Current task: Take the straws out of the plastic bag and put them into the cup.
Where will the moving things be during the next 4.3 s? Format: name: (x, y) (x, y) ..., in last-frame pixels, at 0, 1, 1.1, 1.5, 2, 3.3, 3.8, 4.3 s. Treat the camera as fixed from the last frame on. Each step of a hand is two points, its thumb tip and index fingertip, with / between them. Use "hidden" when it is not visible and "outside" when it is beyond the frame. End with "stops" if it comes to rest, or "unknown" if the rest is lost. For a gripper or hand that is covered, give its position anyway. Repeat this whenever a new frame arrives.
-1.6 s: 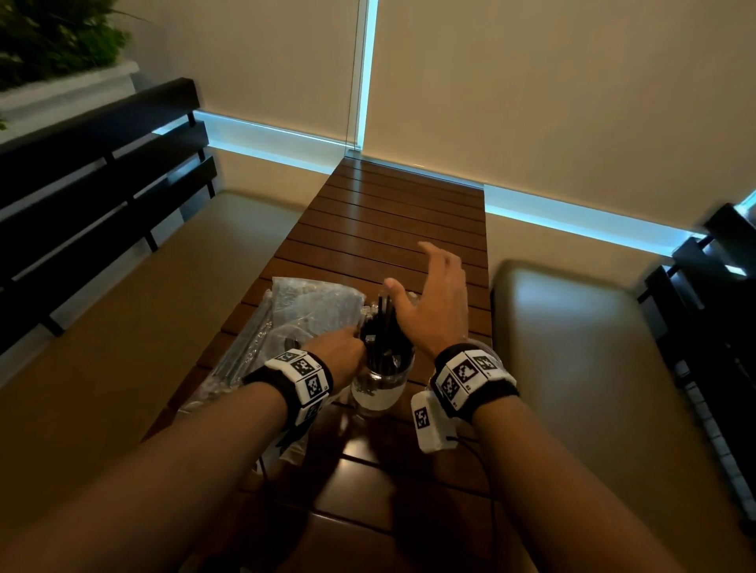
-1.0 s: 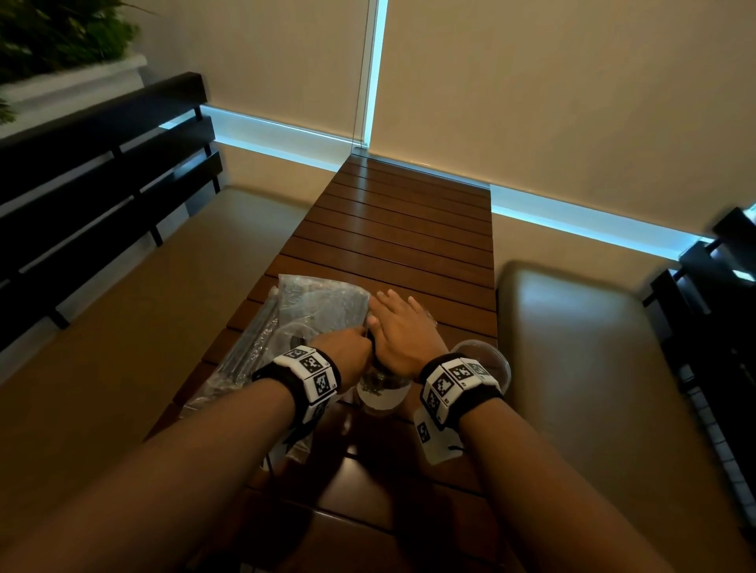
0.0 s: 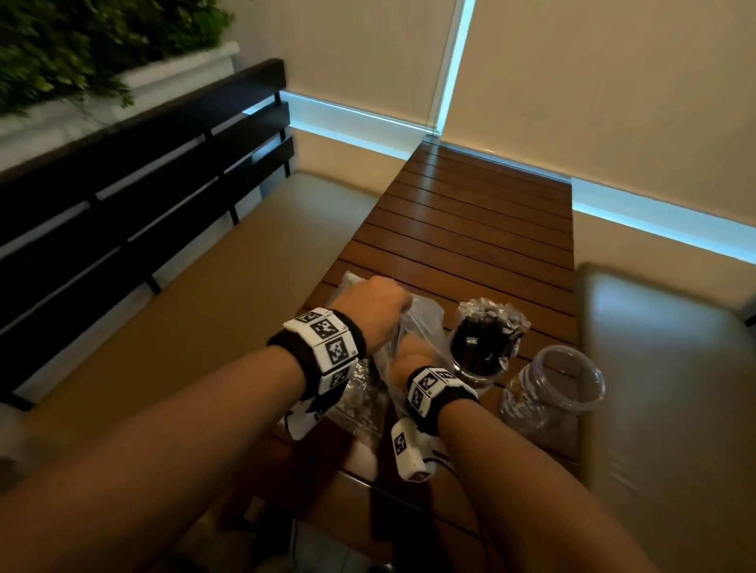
translucent plastic bag: (413, 331) (407, 332) (406, 334) (403, 329) (418, 363) stops
bunch of wrapped black straws: hidden (398, 327) (406, 325) (459, 305) (433, 248) (504, 264) (533, 269) (518, 315)
left hand: (392, 302)/(404, 307) (382, 294)/(390, 299) (381, 289)/(387, 296) (375, 278)/(372, 285) (450, 285)/(452, 271) (457, 311)/(443, 293) (441, 323)/(429, 300) (445, 365)/(442, 364)
right hand: (388, 363)/(391, 364) (395, 337)/(407, 348) (402, 336)/(418, 351) (470, 319)/(494, 336) (435, 291)/(442, 298) (523, 209)/(524, 240) (555, 208)/(554, 242) (499, 291)/(510, 311)

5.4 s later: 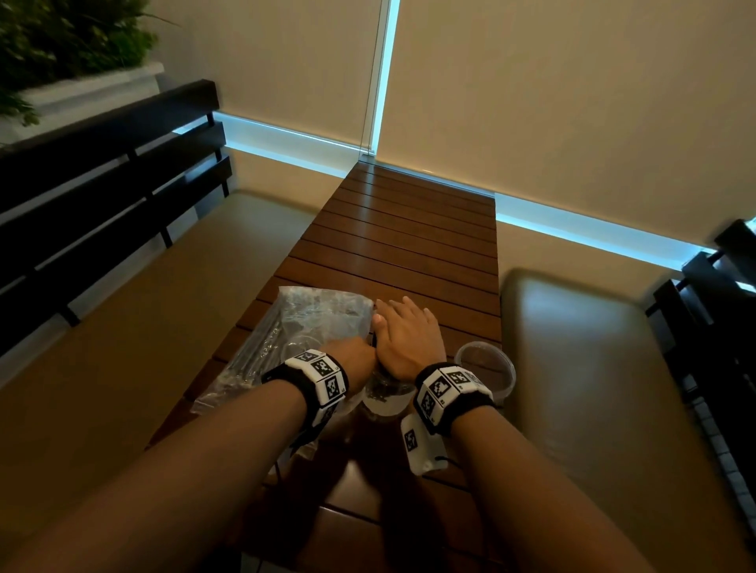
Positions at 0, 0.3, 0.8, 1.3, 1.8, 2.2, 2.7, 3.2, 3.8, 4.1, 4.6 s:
translucent plastic bag: (323, 321) (342, 345) (334, 337) (308, 320) (323, 318) (323, 341) (325, 352) (311, 306) stops
bunch of wrapped black straws: hidden hidden hidden hidden (310, 338) (337, 320) (363, 242) (348, 214) (399, 244) (426, 262) (408, 318)
left hand: (364, 368)/(367, 367) (338, 377)/(348, 321) (309, 322)/(320, 316) (287, 326)/(293, 315) (285, 313)/(300, 307) (297, 303)/(302, 305) (369, 313)/(349, 296) (364, 230)/(357, 247) (402, 273)/(375, 286) (410, 335)/(393, 306) (372, 361)/(369, 364)
right hand: (377, 313)/(378, 295) (376, 311)/(380, 307) (314, 360)/(320, 354) (299, 356)/(296, 343) (308, 362)/(320, 353) (357, 339)/(362, 341) (374, 276)/(383, 284) (321, 311)/(343, 308) (395, 200)/(407, 199) (432, 212)/(428, 220) (392, 300)/(404, 303)

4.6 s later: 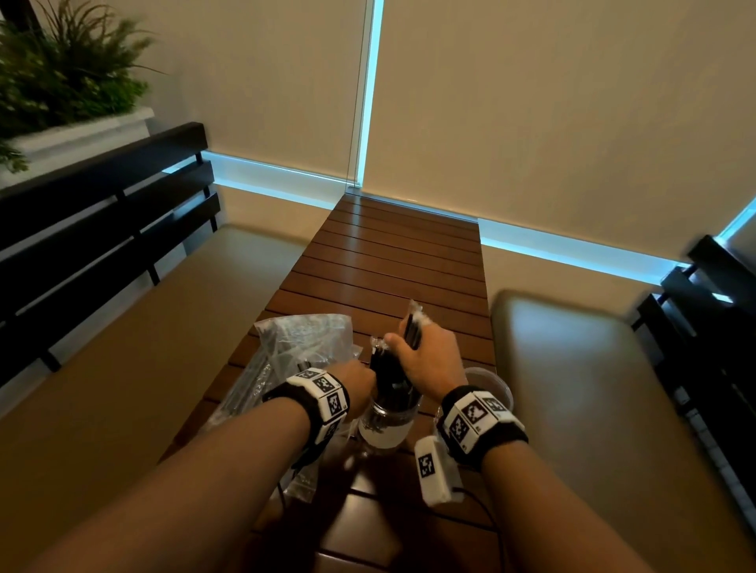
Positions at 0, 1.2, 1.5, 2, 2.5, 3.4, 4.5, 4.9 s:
translucent plastic bag: (307, 346) (307, 346) (318, 374) (301, 375) (300, 371) (319, 392) (327, 405) (327, 405)
bunch of wrapped black straws: hidden hidden hidden hidden (304, 383) (363, 302) (344, 257) (366, 299)
left hand: (369, 394)/(367, 397) (362, 378)/(350, 386) (305, 379)/(310, 348) (301, 344)/(311, 347) (288, 343)/(292, 351) (302, 350)/(300, 352) (364, 287)/(342, 295) (362, 317)/(355, 319)
right hand: (386, 331)/(399, 333) (377, 334)/(376, 327) (328, 375)/(344, 390) (298, 396)/(315, 386) (304, 416)/(313, 403) (398, 320)/(401, 327) (342, 319)/(352, 323) (379, 248)/(380, 268)

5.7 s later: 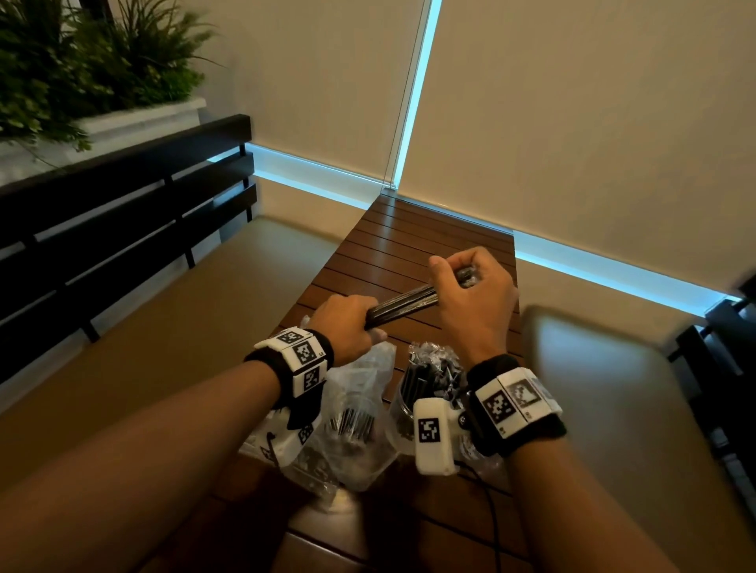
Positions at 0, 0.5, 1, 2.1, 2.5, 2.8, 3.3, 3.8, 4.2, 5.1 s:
translucent plastic bag: (357, 408) (357, 408) (357, 408) (357, 408) (357, 408) (363, 398) (359, 400) (359, 365) (360, 354) (357, 359)
bunch of wrapped black straws: (408, 304) (437, 285) (464, 327) (410, 384) hidden hidden hidden hidden hidden hidden
left hand: (389, 333)/(376, 330) (397, 331)/(381, 334) (408, 404)/(404, 401) (395, 398)/(394, 404) (408, 399)/(405, 393) (358, 449)/(367, 383) (351, 349)/(354, 347) (352, 317)/(359, 322) (356, 308)/(363, 314) (349, 308)/(354, 310)
right hand: (432, 254)/(441, 267) (450, 236)/(448, 252) (467, 277)/(467, 294) (415, 355)/(410, 355) (421, 355)/(422, 333) (408, 338)/(415, 311) (355, 366)/(373, 383) (341, 381)/(361, 359) (362, 371)/(368, 370) (359, 371)/(369, 361)

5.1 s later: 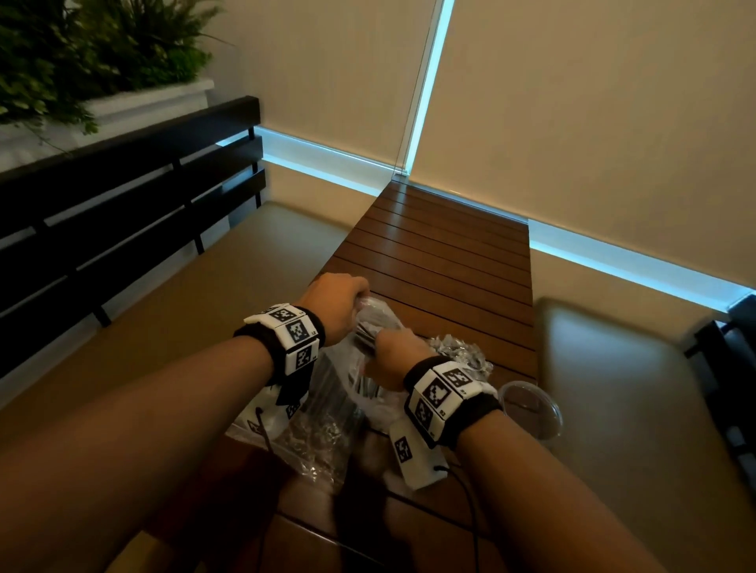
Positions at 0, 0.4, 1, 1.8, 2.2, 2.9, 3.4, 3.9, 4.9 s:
translucent plastic bag: (366, 354) (382, 364) (399, 379) (399, 379) (399, 379) (399, 379) (399, 379) (399, 379) (388, 365)
bunch of wrapped black straws: (369, 339) (432, 333) (397, 251) (438, 313) (471, 289) (461, 359) (492, 335) (442, 358) hidden
left hand: (358, 301)/(363, 302) (365, 305)/(365, 308) (443, 267)/(434, 297) (424, 319)/(414, 331) (450, 305)/(449, 319) (419, 407)/(414, 400) (411, 395)/(409, 402) (410, 393)/(405, 397) (372, 386)/(398, 347)
right hand: (368, 365)/(379, 356) (444, 357)/(467, 362) (398, 319)/(400, 302) (470, 255)/(446, 273) (450, 269)/(452, 277) (458, 326)/(467, 340) (508, 282)/(512, 311) (429, 340)/(456, 329) (417, 337)/(421, 325)

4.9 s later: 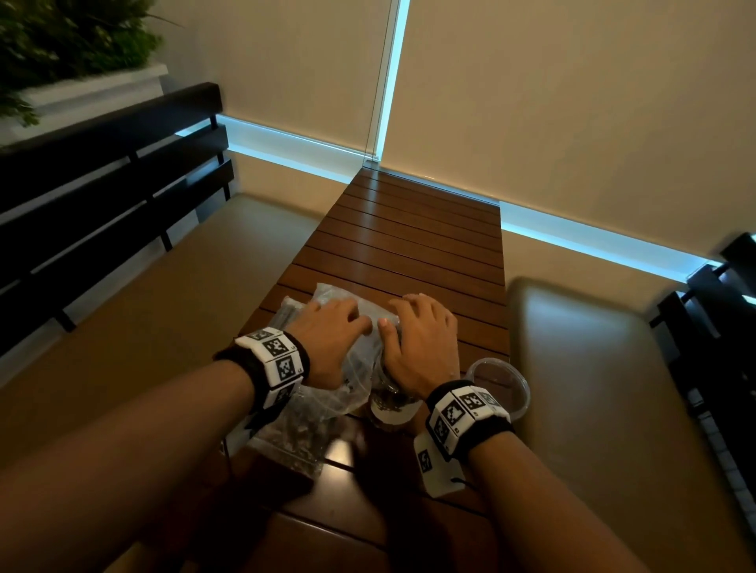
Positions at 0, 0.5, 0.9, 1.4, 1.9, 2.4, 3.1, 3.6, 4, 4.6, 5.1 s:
translucent plastic bag: (350, 348) (331, 343) (312, 350) (315, 346) (340, 280) (361, 305) (372, 293) stops
bunch of wrapped black straws: hidden hidden hidden (331, 342) (353, 319) (383, 253) (419, 225) (458, 245) (456, 279) (455, 319) (407, 335)
left hand: (342, 372)/(367, 332) (312, 320)/(323, 320) (308, 311)/(327, 309) (319, 305)/(331, 302) (302, 294)/(299, 300) (366, 293)/(366, 275) (443, 238)/(424, 260) (441, 260)/(440, 264) (386, 379)/(383, 332) (387, 388)/(385, 379) (385, 385)/(374, 383)
right hand: (383, 320)/(388, 309) (324, 375)/(316, 370) unknown

